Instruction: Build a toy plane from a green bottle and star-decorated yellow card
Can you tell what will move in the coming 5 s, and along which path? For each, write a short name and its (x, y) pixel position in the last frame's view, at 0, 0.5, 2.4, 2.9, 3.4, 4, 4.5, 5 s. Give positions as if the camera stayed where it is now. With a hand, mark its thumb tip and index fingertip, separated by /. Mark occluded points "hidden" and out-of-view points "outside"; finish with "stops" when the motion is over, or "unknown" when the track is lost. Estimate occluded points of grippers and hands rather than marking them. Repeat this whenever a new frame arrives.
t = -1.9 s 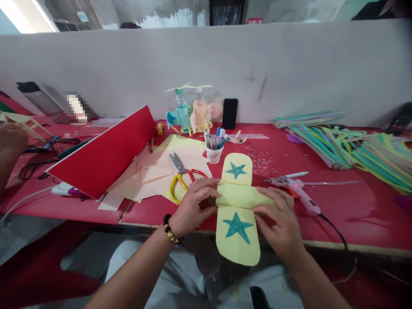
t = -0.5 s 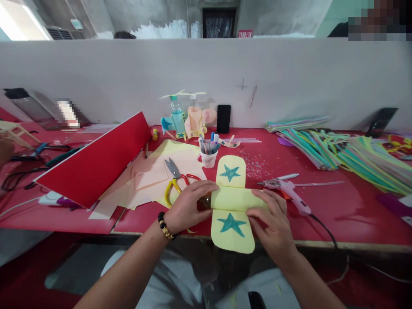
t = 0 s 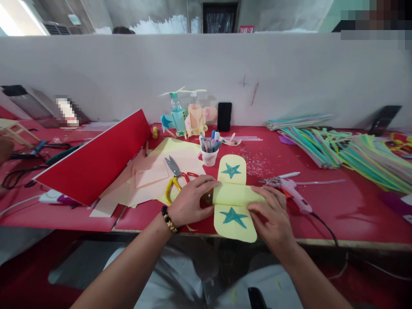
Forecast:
green bottle wrapped in yellow card: (232, 194) (232, 192) (234, 183) stops
yellow card wing with green star: (234, 221) (234, 220) (225, 258) (221, 269) (216, 266) (215, 258) (215, 258) (215, 254)
pink hot glue gun: (291, 189) (291, 189) (304, 189) (318, 258) outside outside outside outside
left hand: (215, 205)/(223, 183) (214, 202)/(224, 182) (220, 238)/(215, 237) (215, 248)/(214, 249) (216, 252)/(212, 255) (211, 245)/(211, 251) (210, 245)/(211, 253) (211, 245)/(213, 249)
right hand: (253, 206)/(250, 208) (252, 206)/(250, 208) (300, 200)/(302, 197) (306, 266)/(300, 254) outside/(264, 281) outside/(263, 272) outside/(264, 268) outside/(267, 265)

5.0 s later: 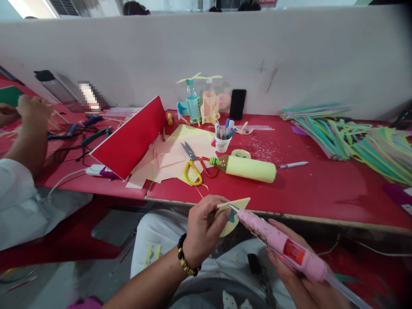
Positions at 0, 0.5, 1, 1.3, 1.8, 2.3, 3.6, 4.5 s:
pink hot glue gun: (285, 245) (286, 244) (288, 243) (288, 238) (293, 236) (293, 234) (282, 257) (291, 245)
left hand: (228, 210)/(229, 213) (226, 211)/(228, 215) (225, 211)/(225, 218) (224, 212)/(224, 218) (221, 214)/(220, 221) (221, 215)/(221, 221) (226, 214)/(228, 216) (223, 214)/(224, 219)
right hand: (276, 259)/(270, 226) (279, 258)/(273, 226) (281, 256)/(277, 223) (284, 254)/(279, 222) (289, 253)/(285, 220) (289, 252)/(284, 219) (283, 261)/(267, 222) (289, 260)/(281, 221)

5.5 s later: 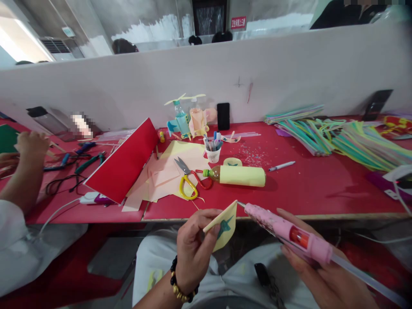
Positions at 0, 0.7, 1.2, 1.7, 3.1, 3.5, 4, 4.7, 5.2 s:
green bottle wrapped in yellow card: (236, 175) (236, 175) (236, 175) (236, 175) (236, 175) (238, 175) (240, 183) stops
yellow card wing with green star: (223, 227) (224, 224) (229, 221) (233, 220) (254, 220) (264, 222) (253, 219) (245, 218) (244, 215)
pink hot glue gun: (291, 233) (311, 193) (299, 174) (291, 163) stops
left hand: (215, 227)/(217, 231) (218, 210)/(214, 213) (225, 203)/(221, 204) (229, 202)/(225, 205) (229, 189)/(235, 200) (223, 177)/(223, 165) (222, 193)/(224, 179) (224, 195)/(224, 181) (223, 197)/(224, 181)
right hand: (291, 254)/(282, 218) (300, 206)/(308, 214) (297, 181)/(303, 190) (289, 168)/(292, 171) (274, 207)/(269, 203) (275, 204)/(272, 202) (264, 200)/(261, 200) (259, 199)/(255, 199) (258, 197)/(254, 198)

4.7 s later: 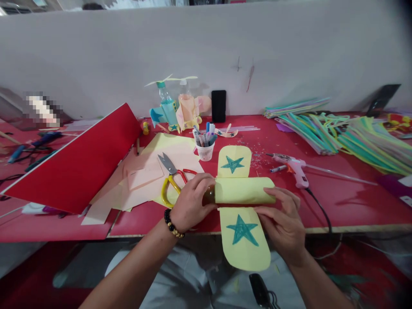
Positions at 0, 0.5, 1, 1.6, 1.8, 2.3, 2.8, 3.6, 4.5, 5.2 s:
yellow card wing with green star: (243, 235) (242, 233) (242, 231) (243, 231) (244, 230) (244, 230) (242, 228) stops

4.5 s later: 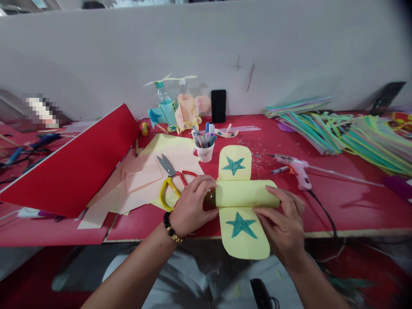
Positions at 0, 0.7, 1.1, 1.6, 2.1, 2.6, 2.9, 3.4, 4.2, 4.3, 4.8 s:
yellow card wing with green star: (243, 229) (243, 229) (243, 230) (243, 230) (239, 234) (244, 227) (244, 228) (244, 226) (244, 217) (244, 216) (243, 210)
right hand: (258, 207)/(256, 211) (258, 207)/(256, 210) (258, 207)/(257, 210) (257, 207)/(259, 206) (256, 208)/(257, 193) (254, 205)/(254, 193) (254, 204)/(255, 191) (253, 202)/(255, 189) (251, 197)/(253, 187) stops

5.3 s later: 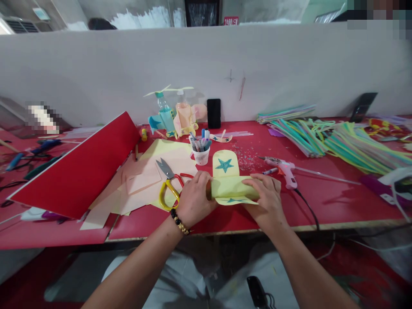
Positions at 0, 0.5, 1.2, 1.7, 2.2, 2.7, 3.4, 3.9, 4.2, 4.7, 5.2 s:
green bottle wrapped in yellow card: (230, 186) (232, 190) (230, 190) (236, 193) (238, 195) (240, 195) (247, 194) (245, 193) (245, 193) (243, 194) (243, 195)
yellow card wing with green star: (234, 201) (236, 218) (224, 217) (232, 170) (235, 172) (236, 172) (248, 163) (252, 167) (252, 167) (239, 168) (229, 174)
pink hot glue gun: (285, 168) (285, 168) (285, 168) (285, 168) (285, 168) (285, 168) (286, 167) (298, 179) (311, 192) (307, 200) (281, 194)
left hand: (219, 196)/(213, 185) (215, 202)/(215, 185) (208, 195)/(213, 182) (215, 201)/(218, 194) (225, 204)/(234, 193) (238, 198)/(223, 192) (249, 183)/(239, 181) (226, 173)/(226, 143) (241, 173)/(247, 137) (231, 170)/(234, 158) (224, 164)/(215, 172)
right hand: (239, 195)/(244, 183) (254, 205)/(250, 199) (251, 204)/(245, 189) (241, 203)/(247, 186) (238, 211)/(246, 189) (281, 178)/(289, 174) (284, 176)/(289, 177) unknown

